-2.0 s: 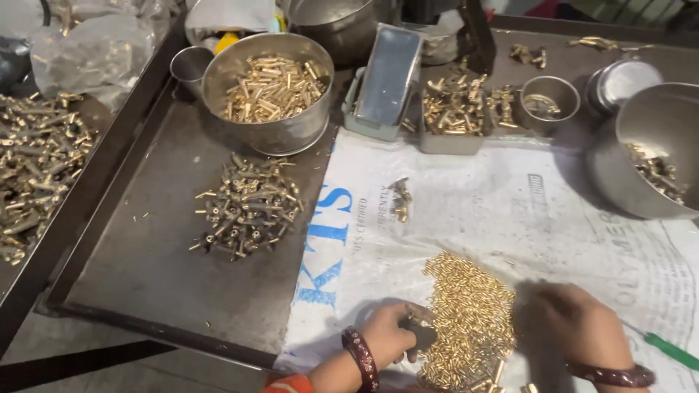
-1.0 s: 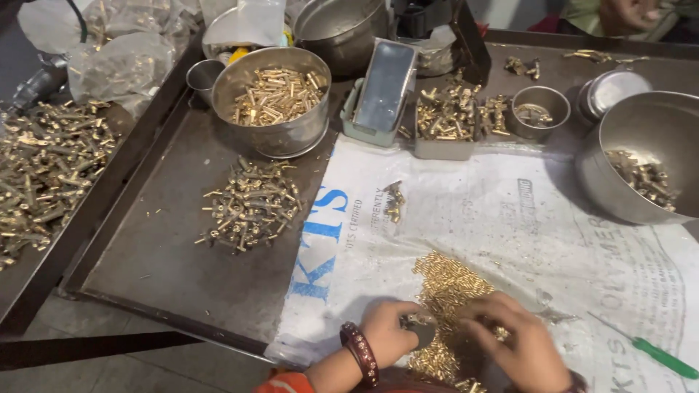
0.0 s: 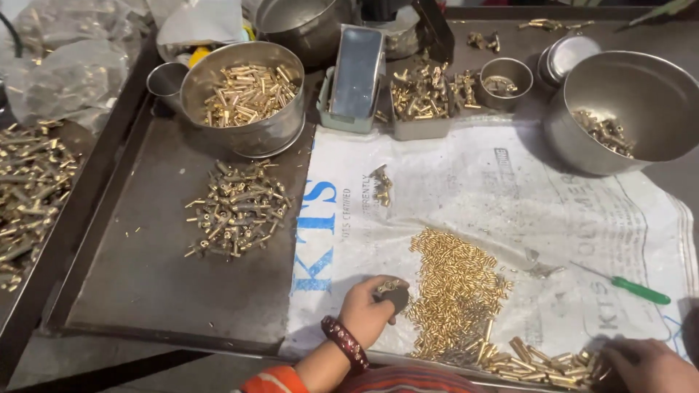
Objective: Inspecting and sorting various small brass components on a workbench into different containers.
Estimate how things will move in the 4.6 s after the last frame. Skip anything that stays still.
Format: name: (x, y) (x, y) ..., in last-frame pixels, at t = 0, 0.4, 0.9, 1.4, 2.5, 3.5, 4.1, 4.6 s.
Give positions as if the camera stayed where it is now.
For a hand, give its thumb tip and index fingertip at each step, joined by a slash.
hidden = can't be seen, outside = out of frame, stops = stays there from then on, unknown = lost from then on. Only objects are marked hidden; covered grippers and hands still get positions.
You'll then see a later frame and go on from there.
brass T-shaped fitting assembly: (391, 286) (382, 284) (395, 276) (389, 290) (352, 310) (357, 250) (382, 287) (378, 307)
left hand: (391, 304)/(406, 287) (384, 298)/(395, 290) (386, 290)/(398, 276) (378, 310)/(394, 304) (349, 288)/(362, 296) (356, 265)/(360, 242) (380, 302)/(396, 294) (387, 321)/(396, 309)
right hand: (609, 355)/(619, 345) (623, 357)/(630, 350) (414, 284)/(415, 272) (400, 289)/(400, 276) (361, 304)/(362, 292) (370, 250)/(374, 237) (500, 318)/(509, 311) (439, 302)/(433, 287)

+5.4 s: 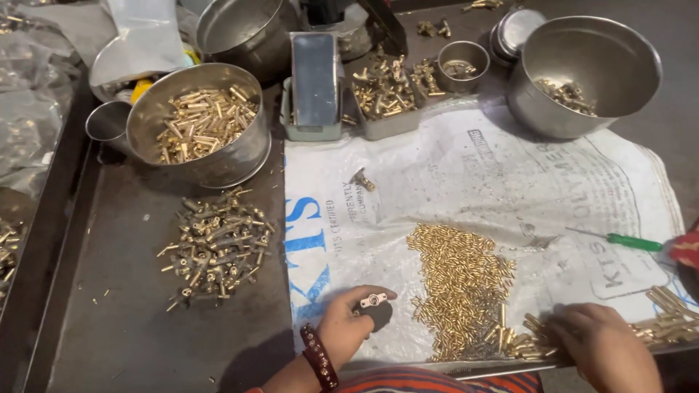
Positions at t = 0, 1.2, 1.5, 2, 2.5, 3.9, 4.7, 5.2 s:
brass T-shaped fitting assembly: (372, 300) (372, 324) (354, 306) (357, 305) (360, 311) (355, 299) (356, 305) (358, 320)
left hand: (384, 315)/(394, 297) (373, 302)/(384, 313) (351, 269)/(367, 295) (350, 274)/(362, 283) (354, 284)/(364, 288) (345, 272)/(354, 275) (348, 274)/(357, 286) (355, 288)/(367, 291)
right hand: (552, 329)/(557, 317) (418, 268)/(410, 256) (419, 235)/(414, 227) (369, 286)/(364, 274) (364, 290)/(361, 281) (359, 295)/(359, 279) (366, 292)/(367, 284) (368, 300)/(371, 292)

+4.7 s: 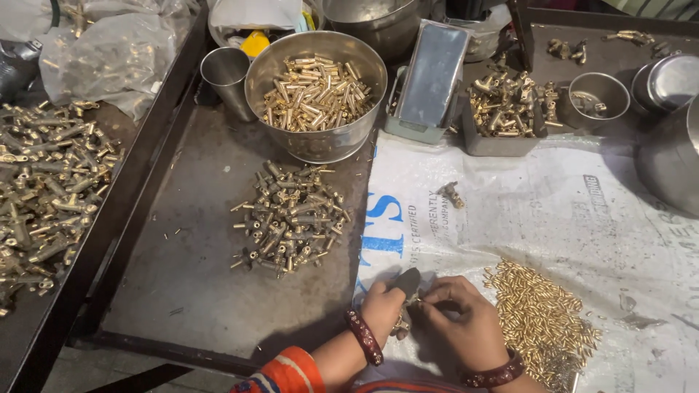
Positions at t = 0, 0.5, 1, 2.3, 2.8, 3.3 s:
brass T-shaped fitting assembly: (406, 314) (406, 331) hidden (315, 281) stops
left hand: (407, 282)/(413, 296) (413, 299)/(424, 305) (366, 262)/(364, 250) outside unknown
right hand: (426, 308)/(429, 300) (426, 317)/(431, 309) (462, 331)/(461, 315) outside/(496, 384) outside/(512, 389) (501, 392)/(493, 382)

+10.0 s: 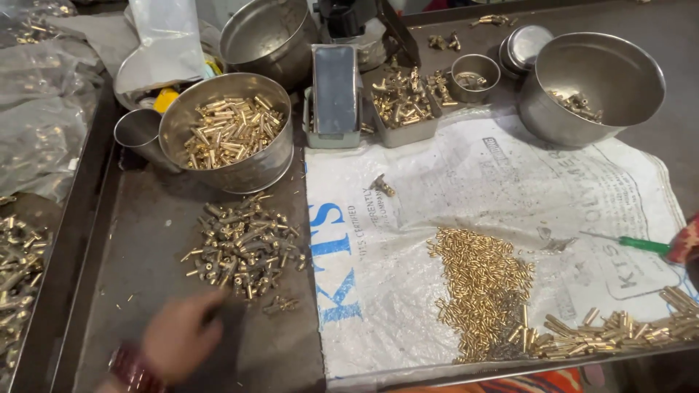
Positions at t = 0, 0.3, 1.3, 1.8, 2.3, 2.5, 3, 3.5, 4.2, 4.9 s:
large steel bowl: (592, 88) (592, 88) (551, 133) (583, 118) (563, 89) stops
batch of dark brass fittings: (576, 105) (576, 105) (555, 126) (457, 198) stops
brass T-shaped fitting: hidden hidden hidden hidden hidden hidden (382, 185) (392, 296) (430, 288) (429, 297)
left hand: (219, 322)/(229, 292) (327, 195)/(340, 179) (414, 207)/(425, 206) (394, 188)/(413, 194) (401, 211)/(413, 208) (382, 232)/(390, 217) (374, 193)/(378, 183) (411, 313)/(401, 259) (427, 300)/(438, 289) (431, 317)/(436, 305)

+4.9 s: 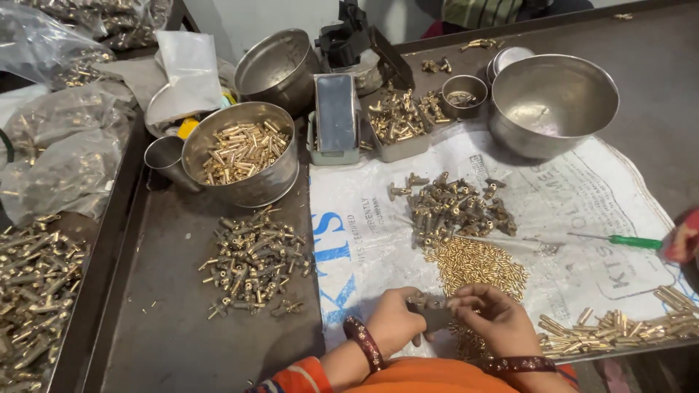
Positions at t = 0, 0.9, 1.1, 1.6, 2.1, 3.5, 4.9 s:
brass T-shaped fitting: (430, 302) (409, 293) (411, 312) (421, 314) (414, 338) (392, 311) (390, 318)
left hand: (432, 321)/(437, 310) (408, 311)/(421, 300) (412, 328)/(425, 320) (422, 334)/(433, 318) (423, 316)/(424, 332) (399, 287)/(408, 313) (387, 293)/(400, 303)
right hand: (461, 310)/(460, 294) (539, 324)/(542, 315) (539, 315)/(541, 307) (437, 303)/(430, 298) (436, 319)/(429, 306) (430, 259)/(433, 257) (400, 306)/(398, 297)

